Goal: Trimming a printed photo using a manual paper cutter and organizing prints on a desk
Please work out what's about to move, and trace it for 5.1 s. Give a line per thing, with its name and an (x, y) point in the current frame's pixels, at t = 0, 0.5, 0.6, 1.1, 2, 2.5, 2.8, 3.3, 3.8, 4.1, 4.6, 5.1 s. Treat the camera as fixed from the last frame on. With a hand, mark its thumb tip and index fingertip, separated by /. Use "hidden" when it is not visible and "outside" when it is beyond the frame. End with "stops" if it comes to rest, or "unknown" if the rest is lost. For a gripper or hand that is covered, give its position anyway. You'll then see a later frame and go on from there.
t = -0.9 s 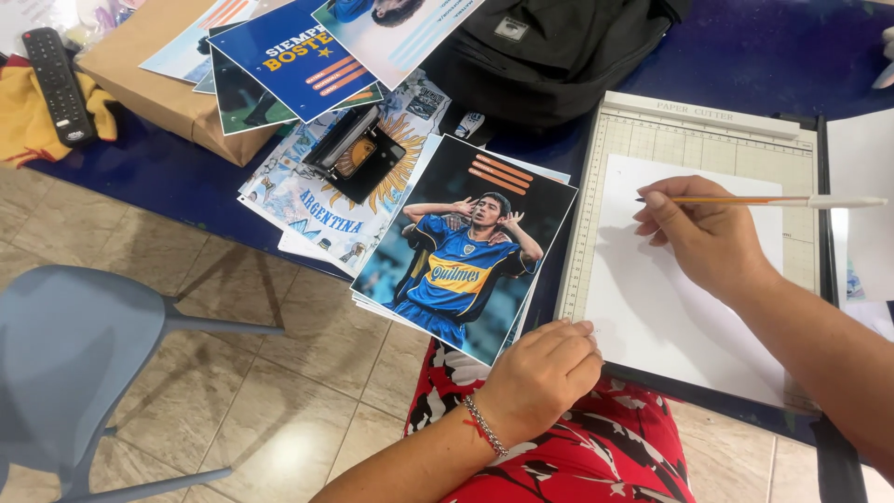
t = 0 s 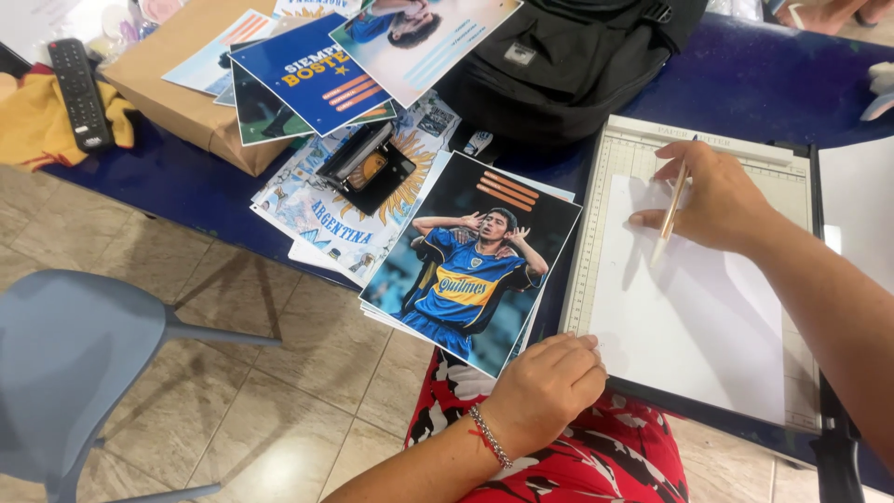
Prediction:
white paper sheets: (687, 300) (684, 327) (688, 341) (697, 415) (704, 438) (681, 431) (668, 423) (675, 423) (691, 377) (700, 373) stops
orange pen with white cap: (672, 207) (672, 217) (674, 230) (670, 290) (761, 369) (739, 346) (725, 349) (727, 352) outside outside stops
left hand: (598, 371)/(601, 375) (595, 389)/(589, 399) (595, 407)/(589, 410) (595, 381)/(610, 394) (588, 423)/(592, 357) (592, 426)/(602, 369) (585, 426)/(571, 350) (584, 426)/(575, 351) (589, 427)/(598, 380) (593, 437)/(604, 393) (595, 429)/(611, 392) (596, 430)/(612, 389)
right hand: (634, 226)/(662, 160) (635, 248)/(654, 181) (636, 260)/(652, 197) (632, 319)/(640, 247) (688, 309)/(687, 295) (673, 292)/(671, 277) (660, 299)/(659, 284) (680, 297)/(678, 259) (606, 441)/(616, 448) (595, 425)/(620, 446) (594, 417)/(620, 435) (592, 418)/(618, 436)

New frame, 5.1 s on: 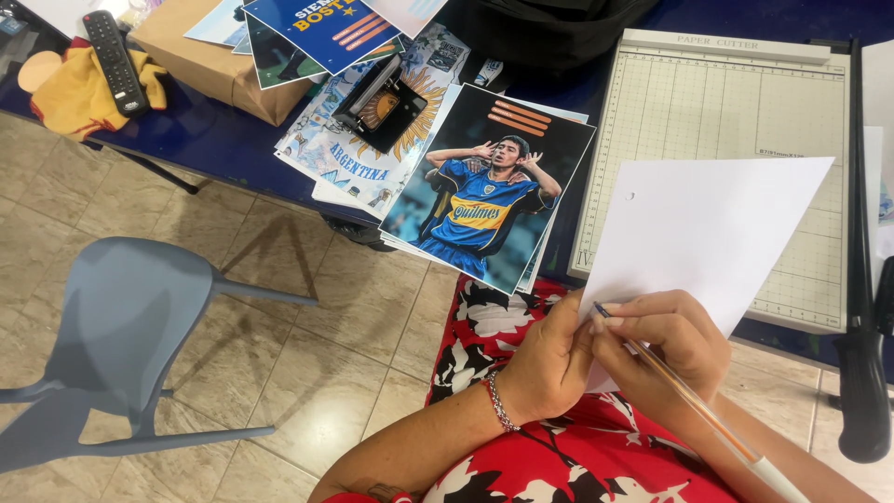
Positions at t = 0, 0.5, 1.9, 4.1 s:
white paper sheets: (694, 251) (707, 285) (713, 305) (704, 176)
orange pen with white cap: (696, 402) (794, 392) (800, 395) hidden
left hand: (598, 326)/(616, 291) (600, 339)/(613, 293) (599, 346)/(616, 302) (492, 300)/(497, 196)
right hand: (597, 319)/(620, 331) (676, 262)/(716, 293) (672, 260)/(701, 291) unknown

